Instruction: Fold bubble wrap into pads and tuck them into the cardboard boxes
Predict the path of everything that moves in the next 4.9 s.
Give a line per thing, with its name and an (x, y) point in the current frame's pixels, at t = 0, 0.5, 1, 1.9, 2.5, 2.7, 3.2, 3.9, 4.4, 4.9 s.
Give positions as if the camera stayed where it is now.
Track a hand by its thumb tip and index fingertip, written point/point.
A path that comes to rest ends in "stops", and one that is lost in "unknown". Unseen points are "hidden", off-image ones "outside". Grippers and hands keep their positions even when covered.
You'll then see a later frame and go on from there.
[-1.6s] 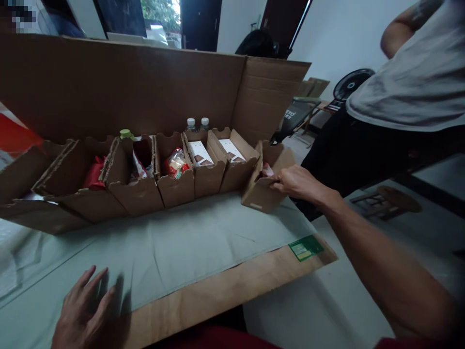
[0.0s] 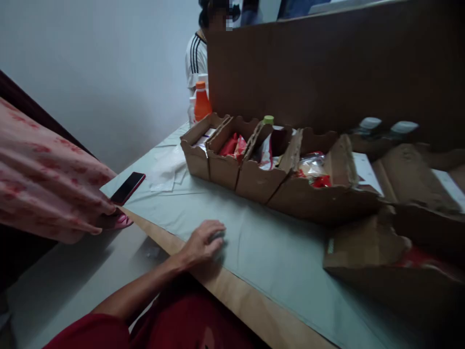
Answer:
bubble wrap sheet: (167, 169) (167, 169) (158, 146) (172, 225) (222, 251) (253, 253) (249, 258) (253, 262) (263, 249) (237, 264)
left hand: (221, 240)/(228, 232) (175, 179)/(178, 171) (141, 159)/(141, 147) (157, 205)/(162, 204) (199, 244)/(210, 225) (222, 246)/(230, 231) (235, 248)/(249, 242) (230, 230)/(235, 230) (229, 219)/(238, 222) (205, 292)/(227, 286)

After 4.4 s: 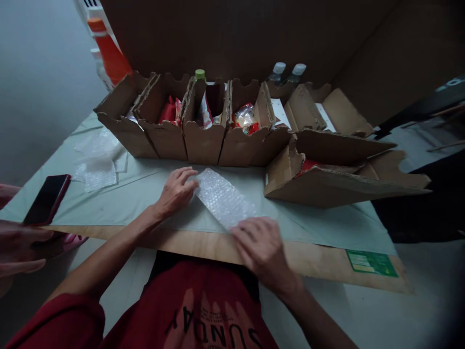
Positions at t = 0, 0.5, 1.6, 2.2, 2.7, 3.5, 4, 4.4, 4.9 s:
cardboard box with red and pink snack packets: (337, 174) (337, 174) (337, 174) (337, 174) (337, 174) (337, 174) (341, 183) (342, 171) (344, 176)
bubble wrap sheet: (224, 200) (207, 220) (202, 210) (206, 208) (208, 217) (274, 192) (327, 173) (330, 180) (334, 177)
left hand: (189, 187)/(197, 186) (185, 255)/(201, 241) (187, 232)/(195, 222) (193, 223)/(200, 213) (194, 224)/(196, 217) (297, 192)/(319, 165) (303, 191)/(322, 191) (306, 189)/(327, 171) (305, 189)/(290, 160)
right hand: (236, 238)/(228, 235) (220, 255)/(208, 247) (211, 228)/(203, 226) (215, 225)/(209, 219) (212, 218)/(209, 213) unknown

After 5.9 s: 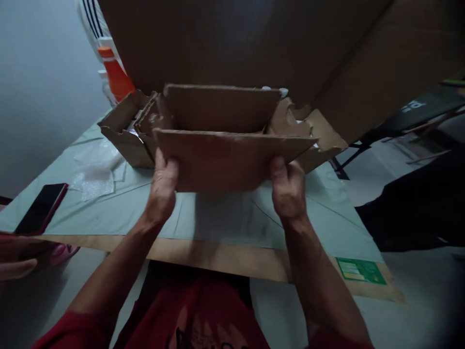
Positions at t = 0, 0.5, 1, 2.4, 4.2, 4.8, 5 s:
cardboard box with red and pink snack packets: (225, 143) (286, 203) hidden (348, 147) stops
cardboard box with a white carton: (320, 136) (320, 136) (320, 136) (311, 154) (250, 174) stops
narrow bubble wrap strip: hidden hidden hidden hidden (85, 170) (75, 174) (88, 181)
left hand: (178, 171)/(177, 142) (256, 244)/(237, 203) (289, 263)/(294, 236) (238, 237)/(247, 231) (180, 220)/(184, 209) (149, 225)/(149, 214) (124, 221)/(121, 210)
right hand: (281, 168)/(267, 164) (346, 212)/(322, 197) unknown

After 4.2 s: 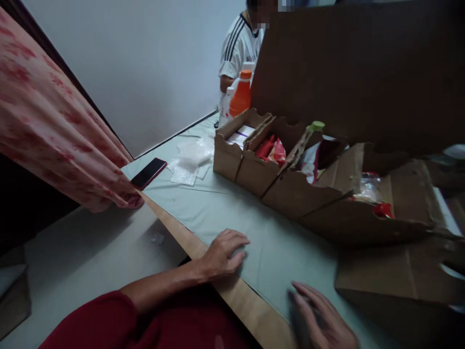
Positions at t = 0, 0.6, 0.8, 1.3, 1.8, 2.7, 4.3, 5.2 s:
narrow bubble wrap strip: (190, 163) (183, 162) (197, 178) (233, 231) (261, 254) (242, 228) (268, 251) (198, 180)
wide bubble wrap sheet: hidden hidden hidden hidden hidden (180, 134) (334, 335) (261, 266)
left hand: (244, 253)/(254, 245) (212, 237)/(217, 226) (197, 221)/(193, 205) (248, 258)/(248, 235) (230, 226)/(236, 214) (171, 133)/(173, 135) (237, 230)/(242, 228) (258, 255)/(257, 258)
right hand: (282, 281)/(275, 271) (195, 163)/(191, 161) (219, 187)/(214, 183) (262, 295)/(273, 267) (287, 279)/(299, 264) (240, 217)/(236, 208) (353, 319)/(334, 317) (293, 269)/(286, 267)

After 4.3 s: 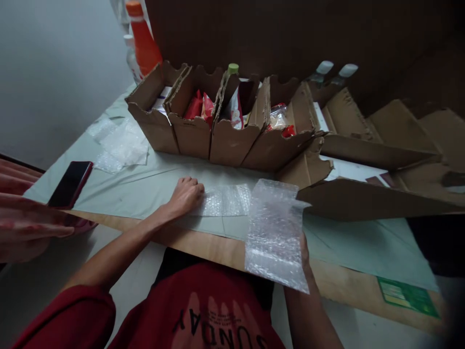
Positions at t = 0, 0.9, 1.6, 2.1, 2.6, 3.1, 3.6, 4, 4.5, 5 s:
narrow bubble wrap strip: (227, 201) (136, 166) stops
wide bubble wrap sheet: (276, 233) (218, 217) (229, 213) (230, 213) (232, 217) (235, 213) (233, 225) (233, 222) (234, 224) (233, 218)
left hand: (197, 196)/(201, 193) (212, 209)/(214, 211) (225, 219)/(226, 196) (223, 247)/(228, 212) (204, 219)/(207, 220) (209, 201)/(209, 197) (209, 199)/(211, 193) (219, 218)/(233, 208) (217, 249)/(229, 243) (216, 229)/(218, 225)
right hand: (284, 217)/(274, 222) (240, 205)/(237, 207) (228, 207)/(226, 189) (268, 255)/(253, 239) (256, 239)/(256, 221) (257, 219)/(264, 206) (256, 232)/(258, 219) (247, 246)/(240, 228) (250, 252)/(247, 241) (240, 233)/(238, 218)

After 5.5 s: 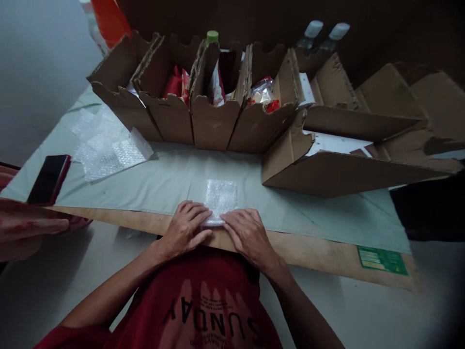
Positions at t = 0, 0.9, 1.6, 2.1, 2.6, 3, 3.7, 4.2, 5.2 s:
cardboard box with a white carton: (346, 156) (346, 156) (346, 156) (346, 156) (346, 156) (346, 156) (346, 156) (346, 156) (336, 165)
wide bubble wrap sheet: (220, 203) (221, 213) (255, 232) (427, 233) outside (446, 146) (389, 157) (367, 164) (374, 164)
left hand: (208, 225)/(213, 213) (224, 221)/(226, 208) (247, 242)/(250, 223) (314, 207)/(336, 180) unknown
right hand: (226, 222)/(217, 218) (225, 217)/(220, 210) (257, 233)/(256, 215) (431, 238)/(438, 218) outside (463, 148)/(452, 135) (400, 163)/(383, 157) (385, 161)/(376, 161) (363, 185)/(359, 173)

